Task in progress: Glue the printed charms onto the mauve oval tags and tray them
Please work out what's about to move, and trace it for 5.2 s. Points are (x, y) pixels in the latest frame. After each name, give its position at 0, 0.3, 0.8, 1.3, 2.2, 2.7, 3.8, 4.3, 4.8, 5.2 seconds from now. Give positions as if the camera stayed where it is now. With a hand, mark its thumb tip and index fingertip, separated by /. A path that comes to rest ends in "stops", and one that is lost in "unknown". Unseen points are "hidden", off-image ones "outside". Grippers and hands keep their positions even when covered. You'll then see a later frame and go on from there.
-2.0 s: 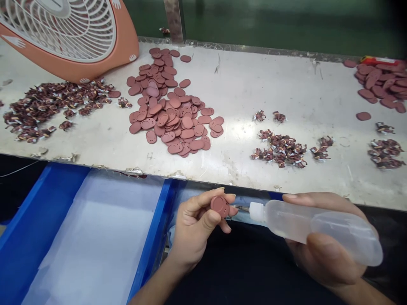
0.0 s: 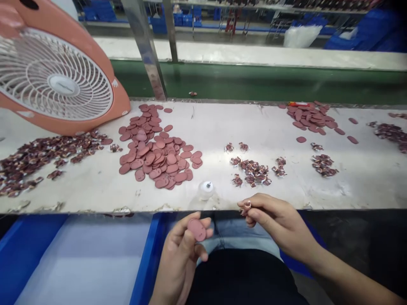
mauve oval tag: (196, 229) (216, 240) (219, 246) (219, 248) (215, 243) (215, 243) hidden (148, 218) (171, 249) (181, 262)
brown and white printed charm: (245, 208) (235, 232) (227, 243) (226, 250) (220, 247) (220, 251) hidden (148, 212) (177, 246) (185, 265)
brown and white printed charm: (193, 94) (193, 94) (193, 94) (193, 94) (193, 94) (193, 94) (262, 98) (260, 117) (256, 151) (256, 151)
left hand: (194, 224)/(196, 215) (211, 233)/(222, 227) (216, 238)/(229, 237) (217, 239)/(227, 241) (218, 235)/(222, 234) (217, 238)/(222, 243) unknown
right hand: (246, 211)/(237, 209) (237, 236)/(224, 232) (235, 250)/(225, 246) (233, 253)/(219, 253) (228, 244)/(220, 251) (229, 254)/(222, 259) (258, 91)/(263, 85) unknown

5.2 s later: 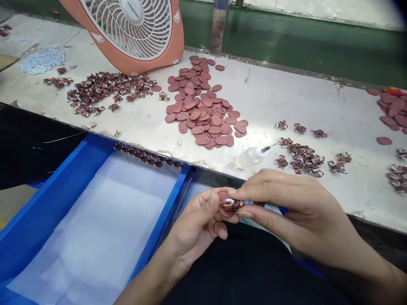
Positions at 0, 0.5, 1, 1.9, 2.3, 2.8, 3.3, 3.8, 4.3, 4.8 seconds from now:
mauve oval tag: (225, 202) (225, 203) (219, 196) (177, 174) (155, 171) (157, 167) hidden hidden hidden hidden
brown and white printed charm: (231, 205) (231, 206) (226, 198) (176, 181) (155, 174) (157, 169) hidden hidden hidden hidden
left hand: (220, 195)/(231, 197) (225, 194)/(231, 196) (206, 186)/(229, 187) (170, 179)/(174, 182) (161, 170)/(158, 170) (164, 170)/(160, 168) (166, 166)/(160, 164) (168, 162)/(162, 158) (178, 155)/(174, 149) (198, 143)/(195, 142)
right hand: (242, 207)/(230, 200) (238, 209)/(228, 202) (232, 201)/(222, 194) (196, 211)/(198, 217) (229, 212)/(226, 214) (241, 203)/(238, 204) (246, 200)/(244, 202) (247, 197)/(246, 200) (246, 174)/(266, 149) (252, 171)/(260, 139)

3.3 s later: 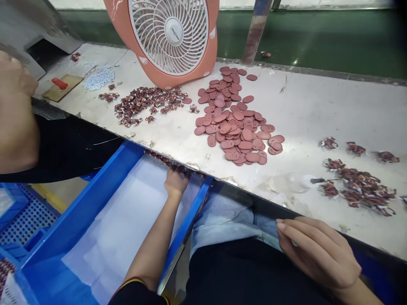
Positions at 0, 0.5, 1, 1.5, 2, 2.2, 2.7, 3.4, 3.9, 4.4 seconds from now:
brown and white printed charm: (266, 54) (266, 54) (266, 54) (266, 54) (330, 55) (328, 61) (366, 125) stops
mauve oval tag: hidden hidden hidden hidden hidden hidden hidden (275, 230) (290, 225) (262, 219)
left hand: (189, 172)/(183, 169) (191, 168)/(186, 164) (207, 169)/(203, 161) (228, 158)/(225, 156) (254, 255)/(258, 253) unknown
right hand: (281, 228)/(280, 231) (283, 224)/(283, 229) (284, 198)/(313, 174) (293, 197)/(306, 162) (323, 57)/(328, 56) (339, 42)/(325, 65) (383, 105)/(376, 104) (282, 236)/(280, 251) (298, 231)/(291, 245) (293, 210)/(284, 212)

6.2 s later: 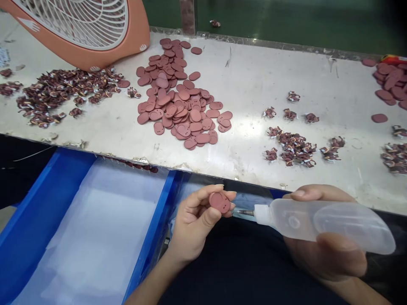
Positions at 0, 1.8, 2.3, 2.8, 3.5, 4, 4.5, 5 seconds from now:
clear glue bottle with needle tip: hidden hidden hidden (324, 203) (241, 150) stops
mauve oval tag: (219, 202) (218, 201) (218, 202) (216, 199) (192, 187) (212, 195) (234, 217) (234, 217)
brown and white printed charm: (271, 155) (271, 155) (271, 155) (271, 155) (271, 155) (266, 163) (250, 213) (243, 216)
left hand: (217, 209)/(219, 190) (217, 207)/(218, 188) (217, 208)/(217, 189) (213, 204)/(213, 187) (197, 186)/(188, 176) (211, 196)/(211, 183) (230, 212)/(241, 203) (233, 213)/(242, 207)

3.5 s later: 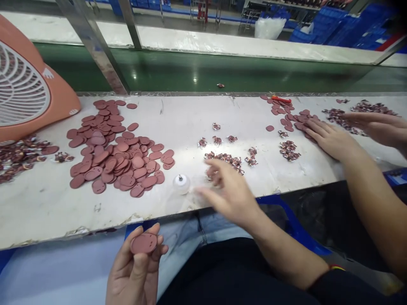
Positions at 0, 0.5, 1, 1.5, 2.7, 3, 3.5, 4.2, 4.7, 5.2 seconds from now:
mauve oval tag: (144, 243) (162, 243) (185, 256) (188, 255) (184, 260) (186, 263) (187, 260) (181, 255) (174, 251) (158, 225)
brown and white printed charm: (209, 175) (209, 189) (188, 252) (185, 257) (182, 270) (186, 277) (186, 276) (178, 268) (174, 264) (152, 246)
left hand: (145, 241)/(140, 230) (157, 248)/(159, 231) (175, 258)/(188, 241) (178, 257)/(191, 244) (174, 268)/(186, 249) (174, 273)/(183, 254) (171, 273)/(180, 252) (171, 263)/(180, 245) (153, 268)/(176, 234) (157, 247)/(154, 240)
right hand: (197, 187)/(202, 166) (212, 192)/(212, 191) (191, 258)/(181, 256) (189, 262)/(183, 262) (188, 273)/(178, 279) (196, 279)/(180, 283) (196, 273)/(176, 279) (183, 270)/(166, 280) (177, 267)/(160, 273) (159, 252)/(151, 254)

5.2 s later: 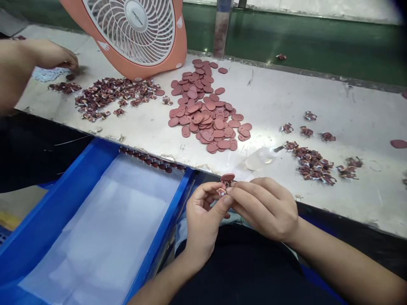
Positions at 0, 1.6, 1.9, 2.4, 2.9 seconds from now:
clear glue bottle with needle tip: (259, 158) (259, 158) (259, 158) (277, 163) (268, 189)
mauve oval tag: (228, 178) hidden (174, 171) stops
brown and white printed charm: (223, 190) hidden (174, 168) stops
mauve oval tag: hidden hidden hidden (219, 164) (241, 197)
right hand: (231, 197)/(229, 194) (251, 201)/(248, 202) (265, 189)/(276, 178) (259, 169)/(266, 155) (248, 200)/(250, 191)

